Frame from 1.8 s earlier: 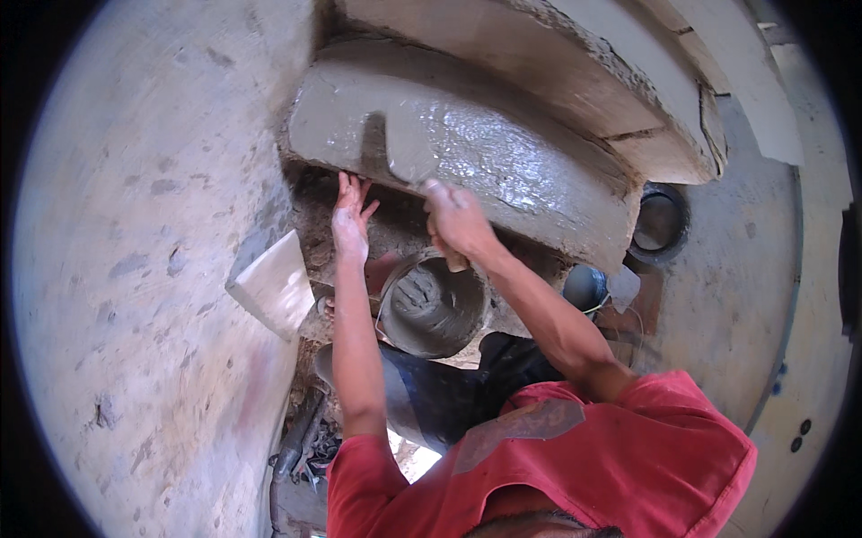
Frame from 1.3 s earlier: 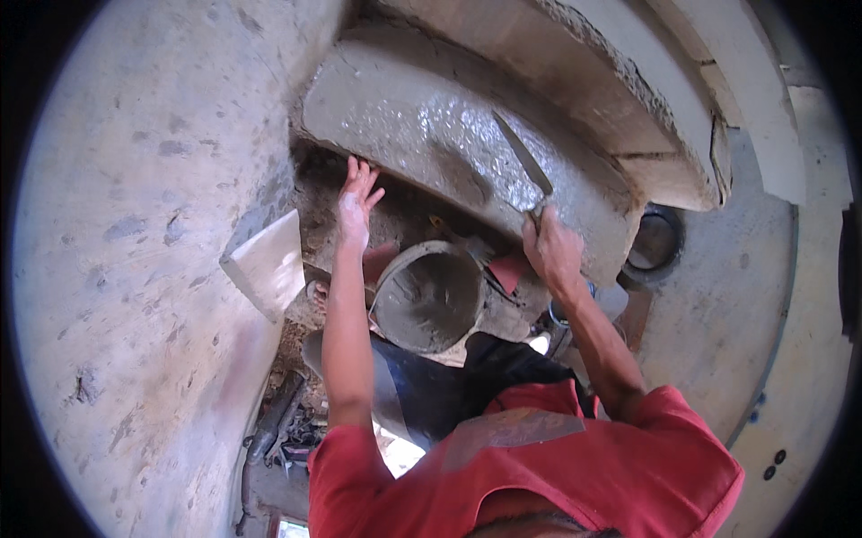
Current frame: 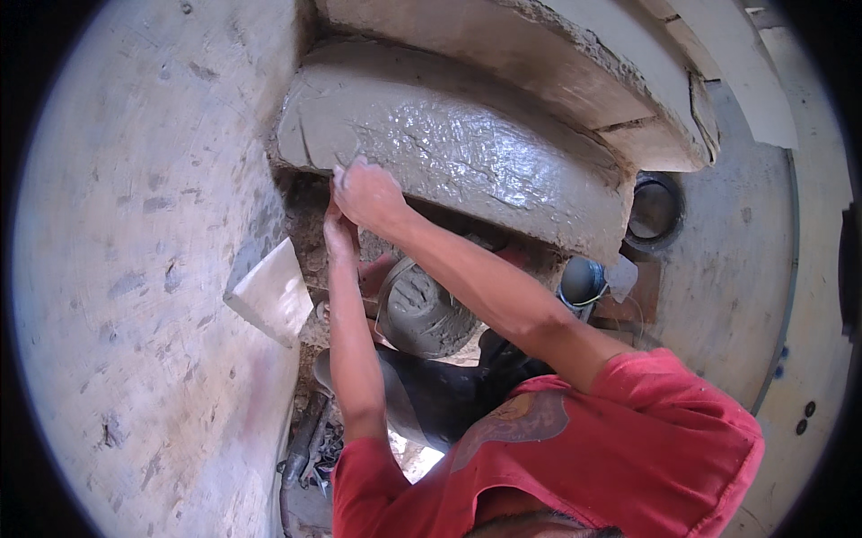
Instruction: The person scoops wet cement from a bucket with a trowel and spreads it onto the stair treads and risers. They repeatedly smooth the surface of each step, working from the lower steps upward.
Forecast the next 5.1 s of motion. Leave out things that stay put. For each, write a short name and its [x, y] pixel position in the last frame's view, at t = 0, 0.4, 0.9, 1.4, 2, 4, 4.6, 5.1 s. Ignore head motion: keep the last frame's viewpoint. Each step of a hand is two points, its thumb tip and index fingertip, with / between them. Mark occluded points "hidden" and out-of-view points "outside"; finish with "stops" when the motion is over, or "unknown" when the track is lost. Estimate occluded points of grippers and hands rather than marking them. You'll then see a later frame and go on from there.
metal trowel with wooden handle: [337, 164] [555, 190] [345, 129] [549, 178] [618, 192] [607, 304] [575, 365] [585, 343]
cement-coated white bucket: [428, 308] [428, 308] [428, 308] [428, 308] [409, 293] [661, 389] [659, 384] [656, 377]
left hand: [337, 195]/[333, 179] [338, 192]/[335, 179] [338, 193]/[331, 177] [333, 193]/[328, 178] [340, 310]/[339, 303] [549, 389]/[528, 359] [556, 377]/[520, 353] [562, 367]/[532, 347]
right hand: [343, 175]/[354, 178] [552, 207]/[555, 218] [348, 147]/[355, 148] [545, 202]/[548, 202] [606, 226]/[608, 224] [618, 342]/[616, 324] [602, 359]/[598, 339] [612, 339]/[612, 326]

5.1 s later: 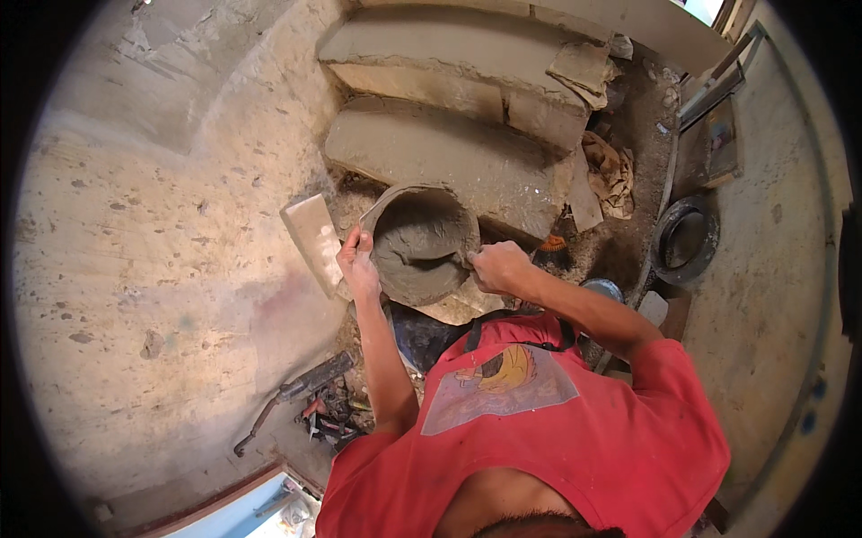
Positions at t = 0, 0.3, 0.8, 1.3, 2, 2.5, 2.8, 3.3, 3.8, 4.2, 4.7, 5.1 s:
metal trowel with wooden handle: [442, 261] [433, 231] [442, 257] [457, 253] [452, 199] [450, 217] [450, 229] [453, 220] [450, 265] [442, 268] [498, 225] [514, 194]
cement-coated white bucket: [420, 243] [427, 241] [431, 241] [430, 236] [429, 231] [431, 237] [429, 240] [425, 234] [431, 248] [431, 250] [415, 225] [452, 245]
left hand: [369, 230]/[369, 226] [375, 225]/[374, 216] [380, 222]/[380, 215] [381, 215]/[381, 208] [387, 213]/[385, 205] [387, 221]/[388, 217] [385, 223]/[379, 217] [386, 218]/[383, 213] [418, 230]/[409, 223] [405, 231]/[403, 226] [377, 235]/[381, 234] [426, 233]/[414, 240]
right hand: [481, 274]/[486, 264] [475, 254]/[476, 241] [485, 261]/[482, 249] [498, 259]/[492, 243] [488, 238]/[487, 220] [485, 249]/[487, 234] [490, 255]/[491, 241] [487, 252]/[491, 248] [468, 278]/[481, 271] [464, 272]/[475, 285] [519, 235]/[516, 244] [529, 226]/[536, 214]

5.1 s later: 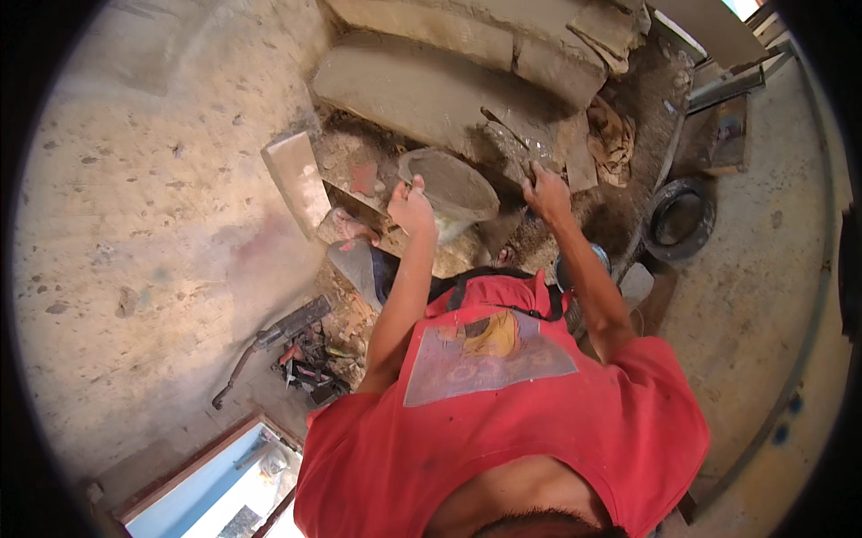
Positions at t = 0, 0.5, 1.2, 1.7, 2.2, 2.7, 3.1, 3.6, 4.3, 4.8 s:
metal trowel with wooden handle: [515, 145] [506, 150] [518, 153] [532, 164] [544, 168] [476, 163] [476, 141] [463, 149] [461, 171] [532, 131]
cement-coated white bucket: [447, 192] [451, 191] [446, 167] [449, 164] [451, 163] [448, 153] [452, 133] [450, 135] [448, 139] [423, 148]
left hand: [417, 177]/[403, 184] [424, 172]/[414, 179] [420, 135]/[408, 142] [426, 133]/[412, 138] [428, 140]/[415, 141] [421, 136]/[409, 129] [459, 111]/[451, 101] [455, 113]/[451, 106] [448, 125]/[445, 118] [375, 135]/[375, 131]
right hand: [527, 180]/[536, 168] [520, 170]/[526, 174] [525, 169]/[532, 177] [533, 191]/[546, 194] [542, 196]/[555, 194] [498, 181]/[497, 159] [495, 154]/[505, 146] [471, 161]/[488, 176] [476, 174]/[481, 200] [539, 175]/[543, 182]

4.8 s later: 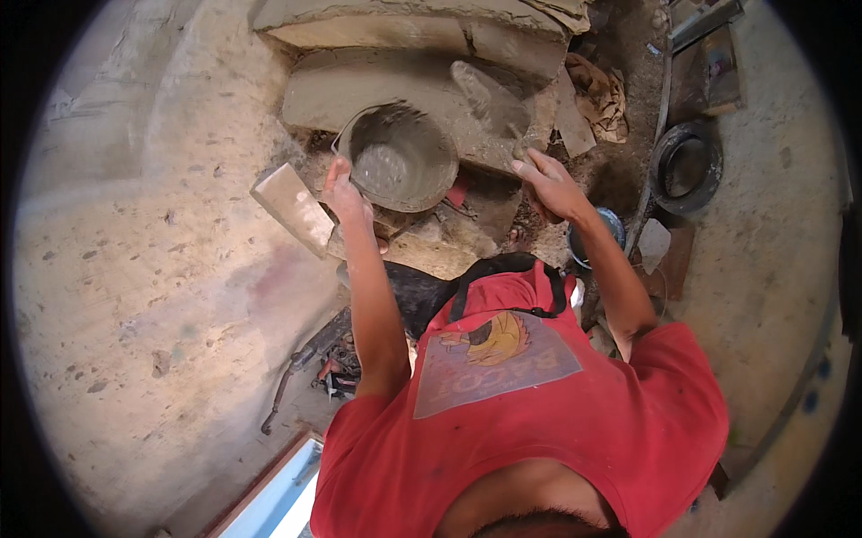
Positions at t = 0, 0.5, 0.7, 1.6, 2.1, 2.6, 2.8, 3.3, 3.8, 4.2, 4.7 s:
metal trowel with wooden handle: [501, 118] [509, 106] [509, 104] [524, 145] [508, 180] [515, 184] [521, 184] [519, 172] [501, 182] [474, 116] [477, 131]
cement-coated white bucket: [397, 159] [408, 200] [414, 195] [454, 174] [460, 178] [460, 196] [461, 200] [454, 182] [439, 162] [437, 143] [433, 144]
left hand: [346, 159]/[347, 153] [367, 205]/[363, 202] [368, 200]/[367, 195] [412, 129]/[413, 130] [440, 154]/[422, 127] [428, 203]/[410, 191] [424, 215]/[413, 203] [431, 195]/[422, 173] [441, 160]/[411, 128] [430, 119]/[416, 103] [440, 130]/[419, 113]
right hand: [517, 165]/[525, 170] [513, 152]/[529, 148] [517, 148]/[533, 144] [534, 186]/[549, 180] [523, 214]/[536, 207] [523, 215]/[538, 208] [523, 215]/[538, 209] [518, 207]/[534, 203] [512, 214]/[527, 207] [500, 135]/[512, 120] [497, 148]/[513, 144]

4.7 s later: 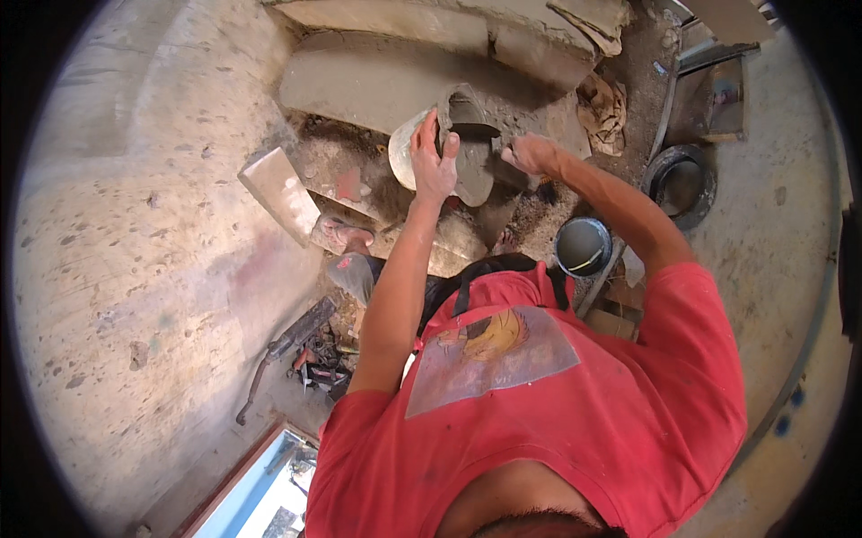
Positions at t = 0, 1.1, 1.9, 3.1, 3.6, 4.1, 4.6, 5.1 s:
metal trowel with wooden handle: [485, 134] [457, 129] [451, 179] [475, 159] [490, 174] [479, 199] [490, 184] [541, 183]
cement-coated white bucket: [444, 147] [457, 152] [455, 166] [469, 137] [466, 138] [464, 138] stops
left hand: [455, 134]/[432, 112] [461, 161]/[422, 123] [459, 177]/[404, 143] [453, 131]/[459, 118] [453, 136]/[460, 126] [453, 139]/[462, 128] [432, 138]/[454, 127] [445, 145]/[441, 141]
right hand: [503, 155]/[518, 152] [482, 158]/[487, 155] [473, 200]/[477, 200] [487, 169]/[498, 189] [506, 186]/[513, 211] [492, 206]/[500, 234] [512, 192]/[505, 220] [548, 209]/[540, 234]

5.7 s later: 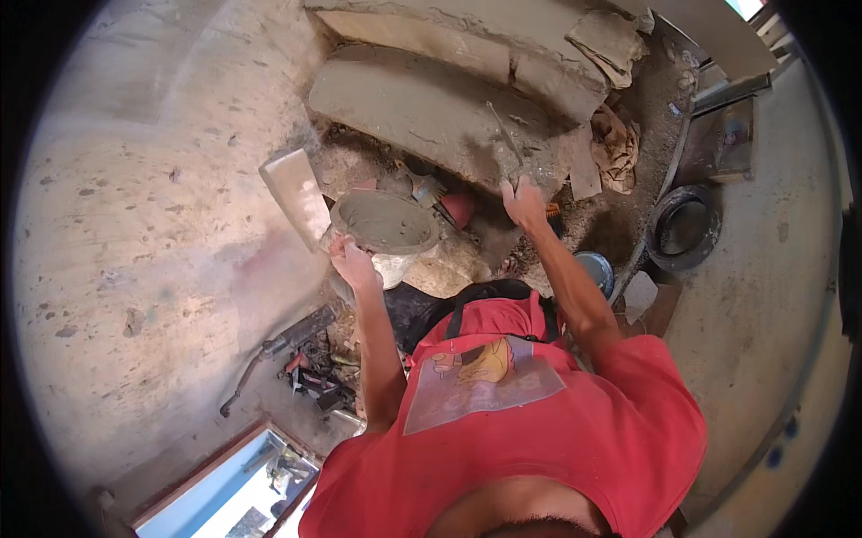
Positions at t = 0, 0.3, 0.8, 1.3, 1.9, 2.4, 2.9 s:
metal trowel with wooden handle: [510, 145] [527, 116] [554, 173] [520, 213] [523, 192] [509, 188] [494, 183]
cement-coated white bucket: [384, 234] [402, 212] [443, 199] [492, 195] [496, 175] [481, 184] [477, 187]
left hand: [347, 230]/[348, 226] [360, 227]/[362, 228] [376, 181]/[380, 178] [493, 137]/[498, 137] [514, 193]/[492, 171] [463, 133]/[460, 125] [460, 138]/[460, 125]
right hand: [507, 181]/[520, 184] [516, 158]/[531, 163] [545, 215]/[556, 217] [525, 245]/[542, 243] [524, 215]/[534, 218] [522, 223]/[538, 224] [505, 216]/[509, 211]

